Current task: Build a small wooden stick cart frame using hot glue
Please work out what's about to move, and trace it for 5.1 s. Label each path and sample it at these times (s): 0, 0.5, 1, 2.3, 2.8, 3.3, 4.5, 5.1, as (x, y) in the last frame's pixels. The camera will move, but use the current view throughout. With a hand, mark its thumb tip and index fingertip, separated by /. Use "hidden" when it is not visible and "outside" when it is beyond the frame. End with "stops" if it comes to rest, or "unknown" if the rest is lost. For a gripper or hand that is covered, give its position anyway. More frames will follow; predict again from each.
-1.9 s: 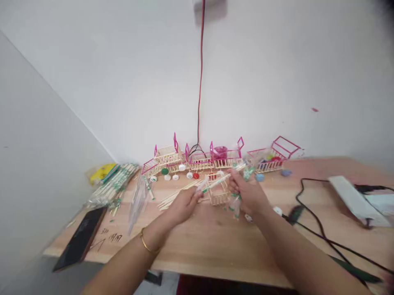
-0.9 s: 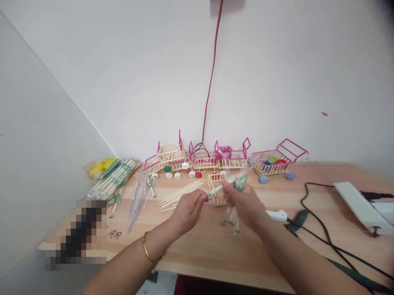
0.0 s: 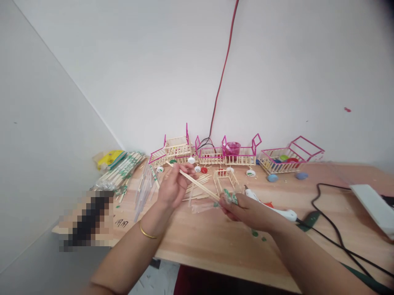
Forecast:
bunch of clear and green plastic wrappers: (233, 202) (248, 192) (249, 193) (252, 193) (250, 192) (251, 192) (243, 195) (235, 203)
pair of wooden chopsticks: (196, 183) (178, 184) (193, 184) hidden hidden hidden hidden hidden
pair of wooden chopsticks: (156, 179) (156, 179) (156, 179) (156, 179) hidden hidden (240, 175) (218, 190)
left hand: (178, 162)/(185, 173) (186, 167)/(188, 168) (193, 184)/(196, 181) (145, 181)/(139, 183) unknown
right hand: (219, 203)/(230, 216) (234, 177)/(234, 191) (237, 176)/(233, 186) (238, 176)/(234, 186) (237, 176)/(233, 188) (239, 175)/(235, 186) (232, 179)/(239, 189) (221, 199)/(229, 207)

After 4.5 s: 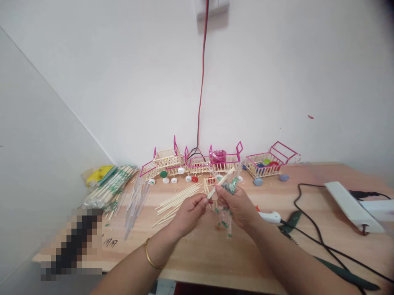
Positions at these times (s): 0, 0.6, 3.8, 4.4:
bunch of clear and green plastic wrappers: (227, 201) (221, 209) (236, 196) (246, 189)
pair of wooden chopsticks: (220, 183) (202, 198) hidden hidden
pair of wooden chopsticks: hidden hidden (233, 199) (230, 175)
pair of wooden chopsticks: hidden hidden (95, 201) (204, 186)
left hand: (209, 198)/(212, 205) (193, 183)/(196, 188) (114, 191)/(117, 195) (200, 191)/(203, 197)
right hand: (216, 186)/(224, 195) (207, 206)/(215, 214) (225, 181)/(232, 191) (237, 171)/(237, 178)

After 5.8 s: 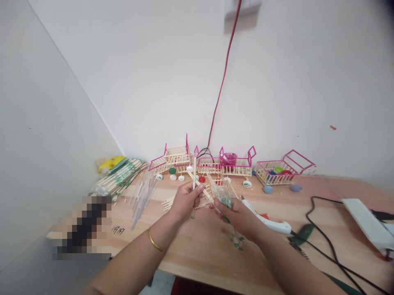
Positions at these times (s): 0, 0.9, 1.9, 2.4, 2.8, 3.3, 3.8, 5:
bunch of clear and green plastic wrappers: (227, 206) (249, 194) (232, 199) (251, 195) (263, 190) (248, 190) (223, 215) (256, 189)
pair of wooden chopsticks: (204, 192) (187, 201) hidden hidden hidden hidden hidden hidden
pair of wooden chopsticks: (195, 177) (191, 180) (236, 185) (236, 185) (230, 183) (231, 187) (233, 207) (183, 203)
left hand: (204, 185)/(200, 193) (192, 186)/(193, 179) (214, 202)/(216, 209) (213, 200)/(216, 208) (177, 172)/(180, 178) (214, 196)/(214, 207) (216, 219)/(214, 227) (161, 190)/(160, 192)
right hand: (214, 201)/(213, 212) (237, 183)/(235, 191) (224, 192)/(232, 203) (241, 179)/(246, 187) (258, 172)/(259, 178) (235, 184)/(239, 193) (218, 216)/(213, 216) (252, 175)/(252, 188)

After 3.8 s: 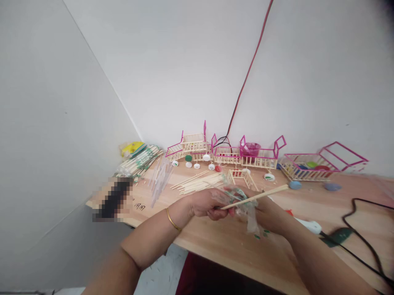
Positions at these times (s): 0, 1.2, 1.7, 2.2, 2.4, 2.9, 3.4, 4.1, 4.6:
bunch of clear and green plastic wrappers: (243, 205) (284, 182) (282, 183) (281, 185) (288, 185) (281, 185) (263, 191) (265, 202) (272, 191)
pair of wooden chopsticks: (254, 197) (199, 189) hidden hidden hidden hidden hidden hidden hidden
pair of wooden chopsticks: hidden hidden (145, 164) (169, 150) (230, 168) (253, 178) (251, 191) (210, 154) (207, 182)
left hand: (234, 207)/(232, 215) (178, 175)/(177, 177) (151, 170)/(148, 172) (163, 160)/(166, 161) (212, 178)/(208, 185) (231, 186)/(232, 191) (235, 180)/(234, 191) (188, 128)/(186, 134) (214, 172)/(213, 180)
right hand: (237, 205)/(231, 205) (281, 166)/(279, 181) unknown

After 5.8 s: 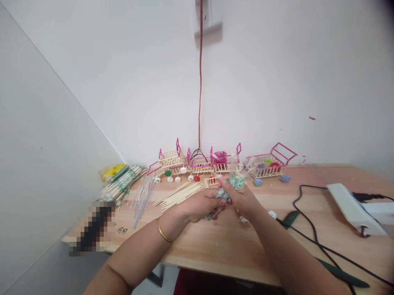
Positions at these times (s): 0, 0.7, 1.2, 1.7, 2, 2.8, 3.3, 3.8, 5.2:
bunch of clear and green plastic wrappers: (227, 190) (220, 183) (203, 172) (205, 197) (212, 194) (214, 193) (213, 181) (210, 191) (209, 190)
left hand: (232, 202)/(224, 207) (213, 190)/(210, 194) (203, 181)/(204, 185) (207, 198)/(205, 207) (211, 196)/(215, 198) (204, 178)/(209, 194) (214, 183)/(213, 189) (216, 196)/(219, 198) (213, 197)/(214, 190)
right hand: (221, 181)/(221, 189) (233, 170)/(231, 172) (237, 173)/(238, 167) (207, 206)/(200, 191) (211, 195)/(211, 200) (212, 184)/(220, 200) (213, 186)/(214, 194) (214, 188)/(215, 192) (214, 185)/(219, 196)

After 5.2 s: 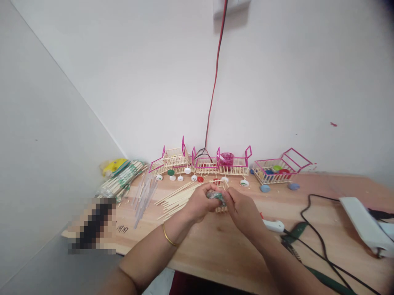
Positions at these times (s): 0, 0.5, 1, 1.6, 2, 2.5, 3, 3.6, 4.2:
bunch of clear and green plastic wrappers: (217, 197) (219, 208) (211, 194) (213, 192) (216, 191) (217, 193) (211, 184) (252, 153) (324, 147)
left hand: (220, 204)/(222, 197) (219, 208)/(223, 209) (213, 196)/(210, 189) (219, 196)/(211, 188) (219, 188)/(214, 189) (216, 186)/(216, 191) (202, 177)/(201, 184) (208, 191)/(209, 193) (197, 214)/(201, 199)
right hand: (223, 192)/(227, 204) (226, 195)/(225, 201) (220, 197)/(211, 193) (221, 193)/(221, 197) (231, 188)/(230, 188) (223, 194)/(223, 200) (234, 185)/(238, 193) (287, 173)/(283, 162) (349, 171)/(347, 169)

